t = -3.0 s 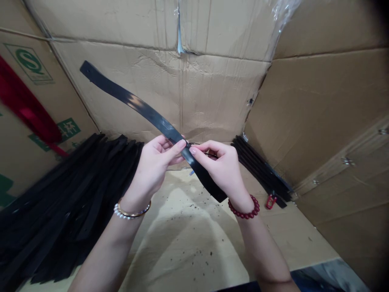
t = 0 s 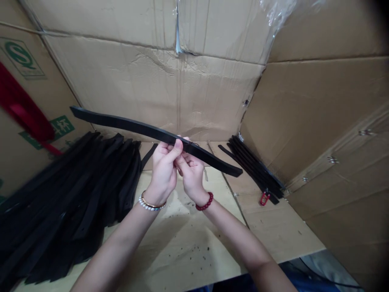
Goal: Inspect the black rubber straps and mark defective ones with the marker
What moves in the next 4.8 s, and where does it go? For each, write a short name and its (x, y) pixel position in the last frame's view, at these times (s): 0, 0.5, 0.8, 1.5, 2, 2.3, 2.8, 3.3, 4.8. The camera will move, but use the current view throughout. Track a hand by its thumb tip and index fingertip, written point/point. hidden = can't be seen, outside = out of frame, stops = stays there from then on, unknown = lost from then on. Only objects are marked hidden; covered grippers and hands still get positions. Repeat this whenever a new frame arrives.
curved black strap: (182, 145) (181, 144) (187, 148) (183, 150) (189, 151) (192, 150) (194, 144) (198, 153) (197, 149)
thin dark cord: (184, 148) (187, 149) (194, 148) (215, 182) (210, 189) (214, 185) (198, 153) (227, 185) (198, 149)
left hand: (185, 139)/(181, 140) (187, 142)/(179, 139) (196, 147)/(187, 145) (188, 150)/(185, 146) (189, 144)/(195, 133) (191, 140)/(196, 133) (195, 141)/(198, 156) (195, 146)/(193, 176) (197, 141)/(201, 165)
right hand: (176, 153)/(174, 161) (185, 157)/(185, 162) (195, 151)/(197, 157) (188, 152)/(188, 161) (191, 146)/(186, 163) (193, 143)/(197, 157) (197, 146)/(202, 151) (197, 153)/(194, 151) (195, 148)/(205, 155)

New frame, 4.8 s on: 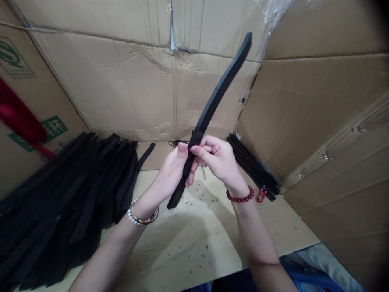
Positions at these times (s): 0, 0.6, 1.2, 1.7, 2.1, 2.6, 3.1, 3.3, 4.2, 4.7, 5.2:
thin dark cord: (194, 149) (220, 183) (199, 141) (199, 141) (194, 141) (222, 178) (200, 141) (195, 140) (196, 151) (190, 140) (227, 187)
left hand: (192, 142)/(198, 165) (195, 153)/(197, 173) (195, 146)/(198, 161) (195, 144)/(195, 162) (197, 146)/(196, 160) (193, 142)/(197, 157) (198, 146)/(194, 152) (192, 141)/(192, 154) (191, 144)/(192, 160) (189, 139)/(190, 156) (187, 140)/(193, 171)
right hand: (191, 148)/(201, 155) (197, 156)/(194, 156) (196, 145)/(199, 153) (195, 145)/(196, 148) (193, 145)/(202, 151) (196, 144)/(197, 149) (190, 142)/(199, 151) (192, 144)/(197, 150) (194, 146)/(195, 146) (189, 143)/(196, 152) (191, 155)/(195, 156)

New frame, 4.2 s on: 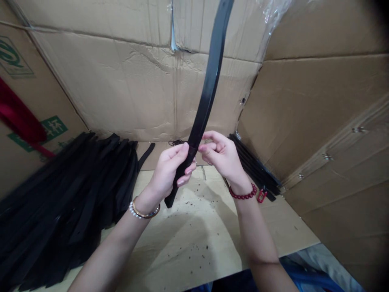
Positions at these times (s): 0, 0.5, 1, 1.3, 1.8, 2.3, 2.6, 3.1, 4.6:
curved black strap: (192, 149) (191, 144) (191, 154) (192, 152) (196, 148) (199, 159) (196, 162) (200, 157) (203, 151)
thin dark cord: (197, 151) (191, 140) (228, 187) (233, 209) (243, 210) (235, 205) (234, 209) (238, 206) (246, 219)
left hand: (192, 143)/(193, 160) (190, 139)/(190, 156) (188, 140)/(194, 171) (191, 141)/(198, 163) (198, 147)/(199, 165) (194, 147)/(202, 181) (188, 147)/(204, 169) (213, 160)/(200, 158) (205, 152)/(208, 161)
right hand: (195, 146)/(196, 146) (190, 143)/(196, 152) (192, 155)/(196, 156) (194, 147)/(202, 155) (200, 151)/(202, 160) (201, 156)/(205, 162) (198, 156)/(202, 157) (205, 148)/(209, 154) (204, 144)/(207, 157)

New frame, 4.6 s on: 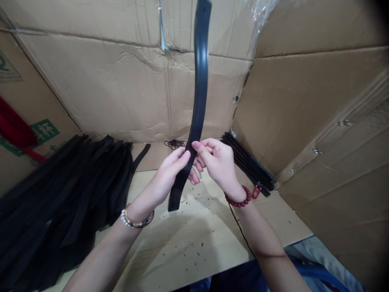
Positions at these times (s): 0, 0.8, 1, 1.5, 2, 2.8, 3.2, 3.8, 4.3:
curved black strap: (191, 149) (183, 150) (188, 149) (194, 151) (187, 151) (183, 150) (183, 158) (186, 147) (190, 147)
thin dark cord: (233, 214) (226, 206) (228, 205) (218, 206) (216, 198) (226, 199) (218, 198) (225, 198) (232, 210)
left hand: (194, 150)/(198, 159) (190, 147)/(191, 155) (194, 149)/(196, 155) (198, 153)/(199, 158) (191, 146)/(193, 154) (185, 143)/(184, 157) (166, 137)/(200, 163) (187, 145)/(189, 155) (191, 146)/(188, 156)
right hand: (192, 143)/(196, 155) (191, 147)/(193, 154) (190, 148)/(197, 156) (197, 147)/(203, 161) (197, 144)/(197, 150) (188, 148)/(194, 153) (186, 155)/(180, 149) (191, 145)/(196, 150) (189, 143)/(196, 153)

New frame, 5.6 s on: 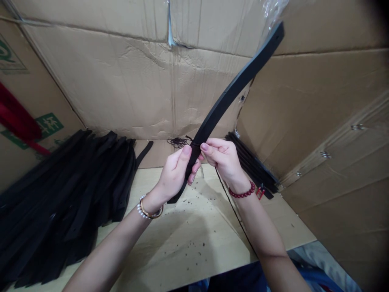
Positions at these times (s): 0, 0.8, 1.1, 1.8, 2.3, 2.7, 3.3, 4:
thin dark cord: (227, 195) (227, 197) (233, 200) (227, 197) (231, 197) (230, 195) (225, 194) (230, 195)
left hand: (191, 145)/(201, 159) (193, 147)/(205, 166) (202, 152)/(198, 154) (195, 146)/(204, 160) (203, 159)/(196, 146) (202, 153)/(204, 152) (194, 146)/(200, 164) (195, 145)/(198, 156)
right hand: (200, 145)/(203, 157) (199, 157)/(198, 156) (197, 148)/(202, 150) (201, 143)/(205, 154) (204, 141)/(205, 150) (204, 142)/(207, 151) (202, 143)/(195, 147) (204, 139)/(205, 150)

